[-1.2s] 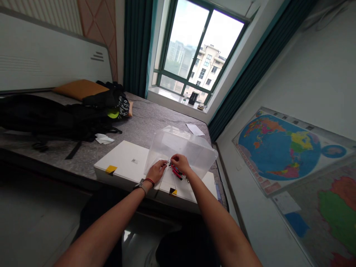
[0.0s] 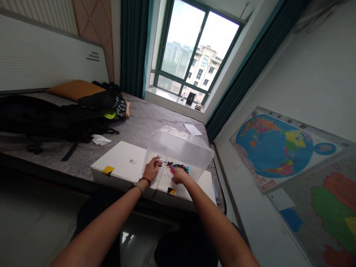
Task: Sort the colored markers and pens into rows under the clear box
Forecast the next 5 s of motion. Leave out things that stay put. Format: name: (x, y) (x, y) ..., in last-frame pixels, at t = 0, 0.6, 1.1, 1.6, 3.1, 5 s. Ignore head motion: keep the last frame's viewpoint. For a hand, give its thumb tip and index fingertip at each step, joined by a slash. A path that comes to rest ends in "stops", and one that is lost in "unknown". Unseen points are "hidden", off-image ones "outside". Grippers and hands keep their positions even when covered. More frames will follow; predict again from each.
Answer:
right hand: (174, 182)/(173, 178) (173, 166)/(174, 168) (169, 155)/(170, 155) (177, 154)/(177, 154) (174, 163)/(173, 161) (185, 173)/(182, 171)

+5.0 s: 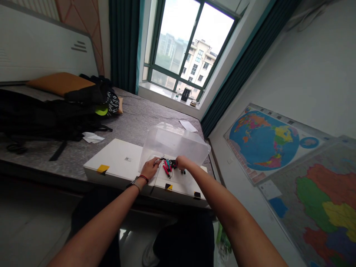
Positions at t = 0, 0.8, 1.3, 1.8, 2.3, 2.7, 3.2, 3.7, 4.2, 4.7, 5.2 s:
right hand: (182, 169)/(179, 167) (183, 175)/(181, 171) (183, 174)/(180, 170) (184, 175)/(180, 170) (184, 174)/(180, 170) (178, 171)/(177, 171) (169, 157)/(170, 154) (169, 155)/(169, 154) (169, 157)/(168, 155) (170, 156)/(169, 154) (167, 158)/(166, 157)

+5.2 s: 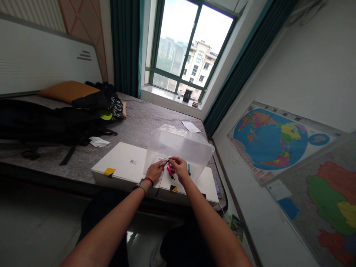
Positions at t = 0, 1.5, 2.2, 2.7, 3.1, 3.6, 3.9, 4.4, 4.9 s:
white pen with black ends: (166, 162) (163, 163) (166, 164) (164, 164) (162, 163) (158, 161) (158, 161) (160, 162) (163, 163)
right hand: (171, 160)/(170, 159) (172, 167)/(173, 166) (169, 164)/(171, 161) (173, 162)/(174, 161) (172, 169)/(170, 167) (178, 166)/(175, 164) (178, 164)/(175, 164) (181, 171)/(179, 170) (181, 163)/(180, 163)

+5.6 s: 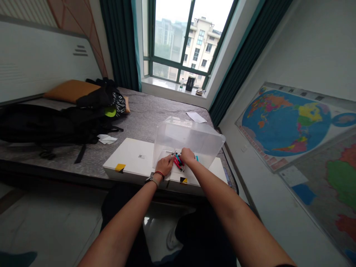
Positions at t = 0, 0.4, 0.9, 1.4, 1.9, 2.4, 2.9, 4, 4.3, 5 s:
clear plastic box: (188, 145) (188, 145) (188, 145) (188, 145) (188, 145) (184, 144) (164, 140) stops
white pen with black ends: (172, 156) (172, 157) (173, 156) (172, 154) (172, 156) (166, 152) (151, 150) stops
left hand: (174, 157)/(174, 160) (175, 157)/(174, 159) (175, 157)/(174, 160) (174, 157)/(174, 159) (175, 157)/(174, 161) (169, 155)/(169, 161) (154, 152)/(155, 156) stops
right hand: (182, 156)/(182, 154) (179, 151)/(179, 151) (178, 151)/(177, 150) (174, 155)/(173, 154) (186, 159)/(185, 159) (181, 163)/(180, 164) (170, 157)/(168, 160) (172, 160)/(170, 160) (172, 149)/(171, 148) (162, 143)/(162, 143)

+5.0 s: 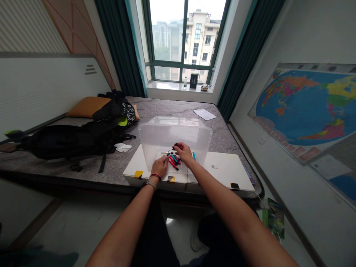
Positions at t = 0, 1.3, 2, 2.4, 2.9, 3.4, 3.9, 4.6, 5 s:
white pen with black ends: (167, 155) (167, 156) (168, 155) (168, 155) (168, 155) (168, 155) (156, 147) (167, 150) (164, 146)
left hand: (169, 158)/(169, 161) (168, 158)/(169, 160) (169, 159)/(169, 159) (169, 159)/(169, 158) (169, 159)/(170, 158) (171, 159)/(171, 157) (161, 146)/(167, 152) (165, 142)/(175, 144) (172, 146)/(177, 149)
right hand: (175, 147)/(174, 146) (167, 154)/(168, 151) (167, 154)/(169, 152) (168, 154)/(169, 153) (168, 154)/(173, 154) (170, 155)/(172, 153) (179, 152)/(180, 154) (173, 182)/(171, 182) (168, 196)/(165, 195)

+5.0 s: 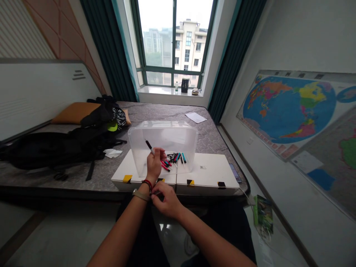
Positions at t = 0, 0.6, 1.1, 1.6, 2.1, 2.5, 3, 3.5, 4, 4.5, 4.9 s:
white pen with black ends: (151, 149) (156, 153) (158, 164) (157, 163) (157, 163) (157, 163) (158, 163) (158, 164) (160, 164) (160, 171) (152, 172)
left hand: (157, 148)/(164, 152) (160, 156)/(163, 160) (159, 165)/(158, 164) (159, 164)/(158, 165) (158, 164)/(158, 165) (159, 165)/(159, 165) (159, 165)/(159, 165) (160, 165)/(160, 165) (163, 166)/(161, 164) (158, 172)/(157, 170) (156, 167)/(159, 170)
right hand: (154, 197)/(151, 197) (147, 198)/(146, 193) (176, 153)/(174, 154) (174, 154)/(174, 154) (172, 152)/(171, 151) (169, 157)/(166, 155) (167, 157)/(167, 158) (166, 158)/(166, 159) (168, 154)/(171, 164) (172, 164)/(176, 174) (178, 171)/(177, 164)

